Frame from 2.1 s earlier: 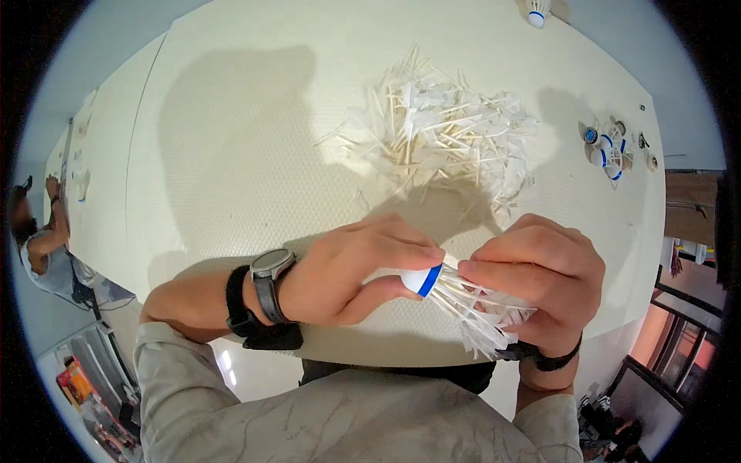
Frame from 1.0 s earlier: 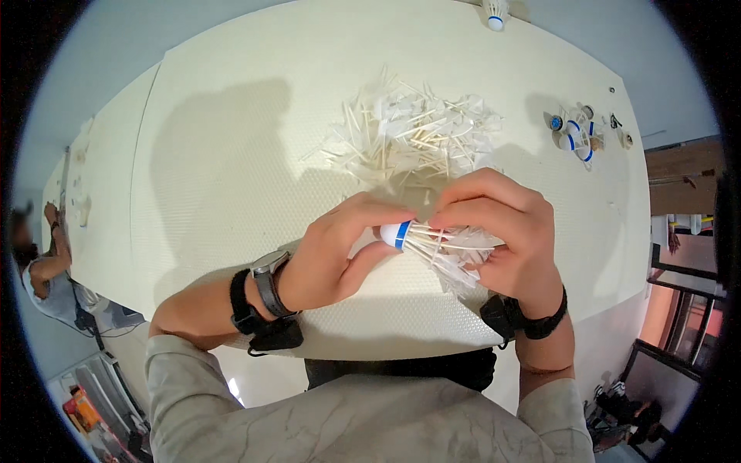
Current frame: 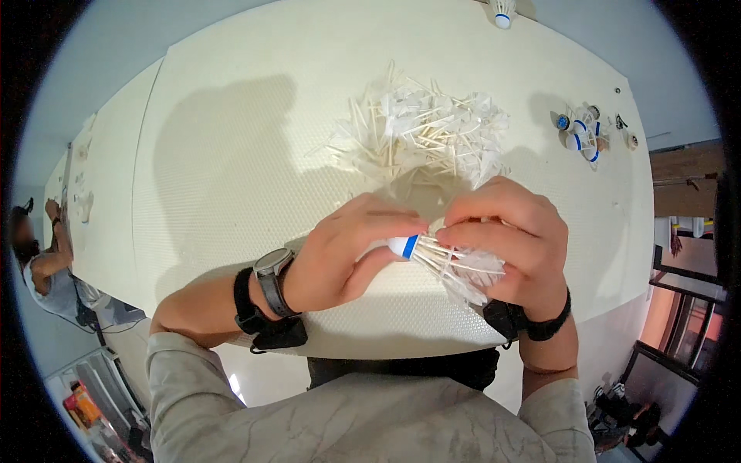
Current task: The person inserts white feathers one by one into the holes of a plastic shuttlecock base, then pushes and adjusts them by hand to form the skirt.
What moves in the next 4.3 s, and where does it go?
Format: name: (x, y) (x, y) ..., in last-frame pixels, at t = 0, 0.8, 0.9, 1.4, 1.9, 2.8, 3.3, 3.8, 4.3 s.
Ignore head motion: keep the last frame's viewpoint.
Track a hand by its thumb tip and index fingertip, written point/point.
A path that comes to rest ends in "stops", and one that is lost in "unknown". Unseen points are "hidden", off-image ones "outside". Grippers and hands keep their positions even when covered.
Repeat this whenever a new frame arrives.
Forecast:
white shuttlecock with blue band: (442, 257) (384, 241) (367, 255) (366, 243) (346, 204) (346, 207) (345, 209) (351, 215) (373, 224)
white feather: hidden hidden (467, 171) (473, 161) (429, 191) (404, 208) (407, 209) (416, 211) (489, 175)
left hand: (399, 253)/(420, 228) (390, 267)/(410, 245) (382, 271)/(392, 251) (390, 258)/(388, 251) (392, 211)/(402, 202) (383, 223)/(378, 216) (396, 228)/(382, 222) (401, 232)/(390, 223) (403, 253)/(404, 204)
right hand: (456, 255)/(451, 233) (489, 177)/(490, 161) (472, 169)/(479, 162) (489, 141)/(483, 142) (455, 184)/(448, 174) (558, 442)/outside (555, 439)/outside (461, 216)/(447, 196) (469, 193)/(474, 182)

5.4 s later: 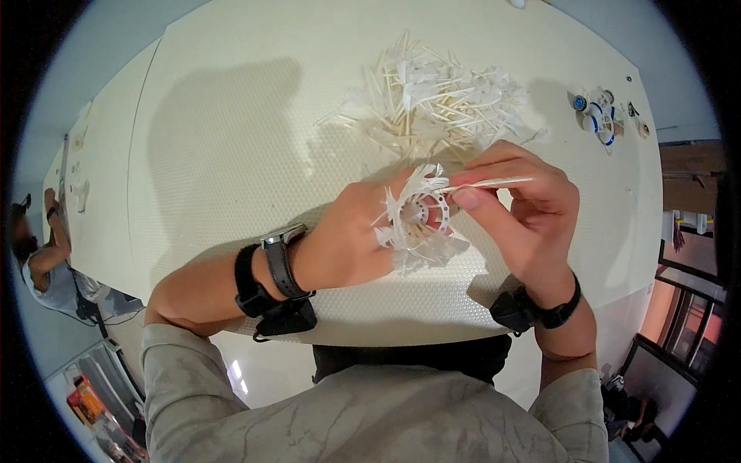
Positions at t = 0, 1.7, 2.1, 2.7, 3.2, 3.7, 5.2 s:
white shuttlecock with blue band: (419, 218) (426, 229) (425, 228) (426, 232) (423, 239) stops
white feather: (486, 184) (472, 191) (473, 198) (471, 194) (472, 200) (470, 210) (467, 209)
left hand: (435, 251)/(447, 199) (426, 254)/(432, 218) (426, 257)/(433, 221) (421, 259)/(431, 229) (430, 261)/(435, 228) (431, 262)/(433, 219) (438, 252)/(443, 205)
right hand: (463, 196)/(465, 190) (489, 198)/(489, 188) (493, 202)/(498, 194) (490, 196)/(495, 191) (489, 202)/(497, 196) (491, 208)/(494, 203) (495, 208)/(496, 205)

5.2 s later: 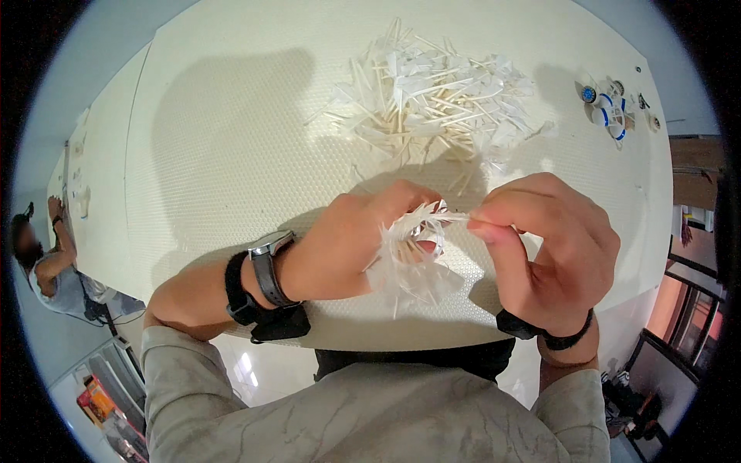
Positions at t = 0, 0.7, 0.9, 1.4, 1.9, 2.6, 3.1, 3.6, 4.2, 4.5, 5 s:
white shuttlecock with blue band: (415, 250) (424, 252) (427, 246) (442, 280) (440, 299) (443, 298) (439, 302) (440, 283) (437, 264) (424, 238) (351, 166)
left hand: (433, 259)/(439, 208) (400, 242)/(432, 178) (402, 231)/(434, 158) (415, 236)/(455, 188) (430, 261)/(445, 201) (428, 270)/(447, 209) (425, 257)/(445, 209) (424, 244)/(448, 185) (410, 231)/(446, 179) (408, 232)/(424, 186) (384, 180)/(377, 188)
right hand: (494, 215)/(494, 214) (471, 257)/(484, 199) (477, 291)/(470, 210) (462, 267)/(448, 240) (457, 277)/(446, 273) (478, 300)/(455, 264) (472, 302)/(448, 275) (461, 262)/(448, 248) (470, 276)/(445, 233) (482, 223)/(472, 185) (495, 124)/(499, 114)

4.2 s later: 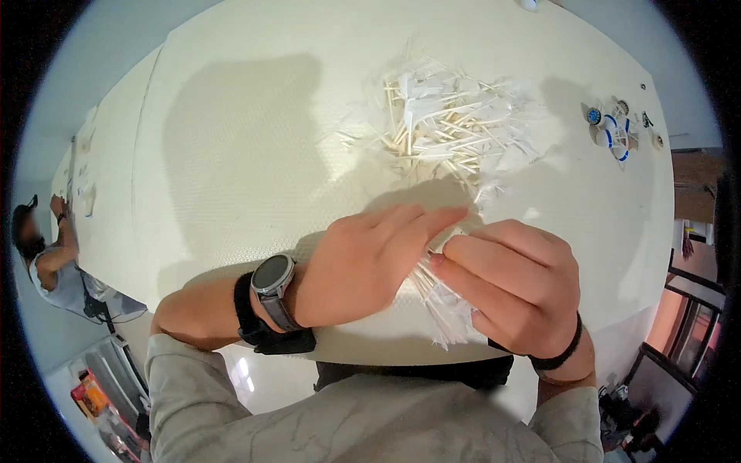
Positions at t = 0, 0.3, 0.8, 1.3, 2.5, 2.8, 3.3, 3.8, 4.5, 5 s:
white shuttlecock with blue band: (440, 289) (428, 263) (358, 190) (352, 180) (334, 212) (382, 240) (401, 259) (412, 267) (410, 276) (410, 278)
white feather: hidden hidden (498, 140) (507, 160) (455, 203) (491, 189) (496, 239) (494, 255) (485, 274) (483, 259)
left hand: (414, 255)/(452, 206) (412, 256)/(430, 211) (390, 205)/(383, 212) (392, 215)/(394, 200) (394, 209)/(392, 201) (408, 240)/(419, 227) (403, 276)/(409, 237) (402, 273)/(411, 238) (408, 282)/(421, 237) (403, 287)/(418, 241)
right hand: (471, 301)/(449, 262) (486, 253)/(478, 217) (502, 148)/(506, 138) (512, 150)/(501, 121) (464, 208)/(465, 205) (501, 192)/(506, 182) (507, 243)/(519, 237) (504, 263)/(516, 259) (485, 279)/(500, 277) (482, 264)/(495, 271)

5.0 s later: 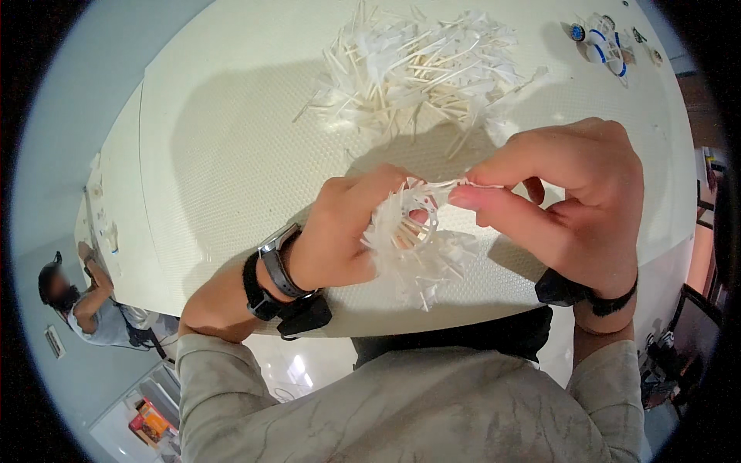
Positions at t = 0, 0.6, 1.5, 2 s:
white shuttlecock with blue band: (415, 231) (414, 236) (382, 212) (397, 188)
white feather: (470, 189) (464, 193) (452, 184) (451, 207)
left hand: (409, 243)/(415, 192) (407, 241)/(420, 194) (400, 248)/(403, 181) (402, 244)/(427, 227)
right hand: (472, 195)/(487, 200) (467, 202)/(478, 202) (472, 182)/(473, 179) (483, 201)/(469, 194)

